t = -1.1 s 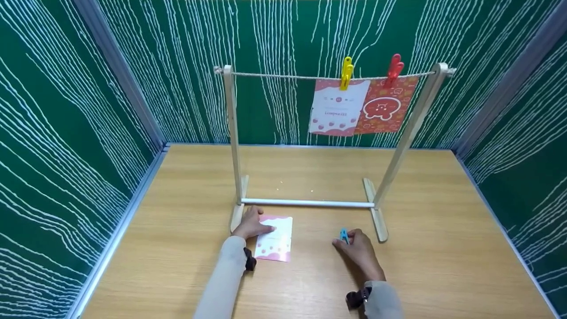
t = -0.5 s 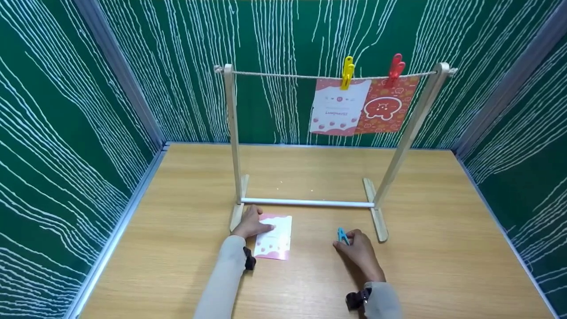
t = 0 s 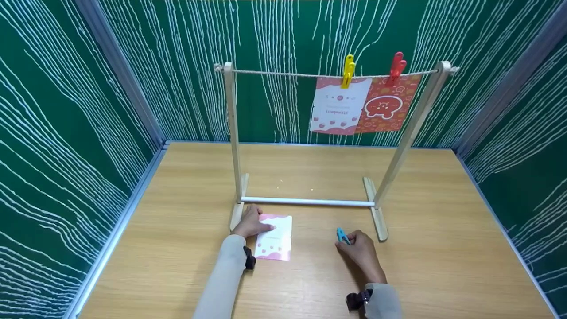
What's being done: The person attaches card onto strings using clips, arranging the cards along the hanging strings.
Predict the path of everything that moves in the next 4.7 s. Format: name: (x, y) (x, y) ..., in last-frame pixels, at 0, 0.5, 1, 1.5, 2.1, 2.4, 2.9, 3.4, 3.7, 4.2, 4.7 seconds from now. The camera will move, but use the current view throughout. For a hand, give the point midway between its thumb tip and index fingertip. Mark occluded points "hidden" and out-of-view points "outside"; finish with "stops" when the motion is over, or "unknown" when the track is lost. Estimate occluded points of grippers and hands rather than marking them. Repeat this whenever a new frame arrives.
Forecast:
pink and white strawberry card: (274, 237) (274, 237) (274, 237) (270, 236) (268, 236) (268, 236) (272, 231) (271, 212) (273, 196) (274, 171) (275, 149)
blue clip: (343, 237) (343, 237) (342, 237) (341, 235) (342, 234) (340, 233) (334, 234) (326, 225) (321, 213) (315, 187) (307, 156)
left hand: (279, 219) (278, 220) (278, 218) (277, 217) (275, 213) (273, 212) (272, 208) (269, 193) (270, 180) (270, 153) (268, 130)
right hand: (354, 240) (354, 240) (353, 239) (353, 235) (355, 226) (355, 223) (346, 223) (337, 214) (331, 204) (325, 179) (320, 149)

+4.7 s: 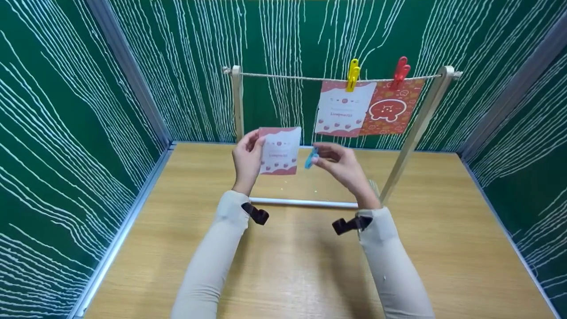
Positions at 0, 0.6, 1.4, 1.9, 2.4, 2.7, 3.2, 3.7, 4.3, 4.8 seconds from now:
pink and white strawberry card: (280, 151) (282, 132) (281, 115) (282, 109) (283, 107) (282, 106) stops
blue clip: (311, 158) (305, 124) (302, 86) (301, 74) (298, 70) (294, 70) (287, 73) (283, 78) stops
left hand: (274, 132) (275, 112) (273, 92) (272, 87) (273, 84) (273, 83) (273, 83) (271, 86) stops
right hand: (324, 151) (321, 117) (320, 78) (321, 65) (317, 60) (312, 59) (306, 60) (297, 64) (294, 68) (295, 68)

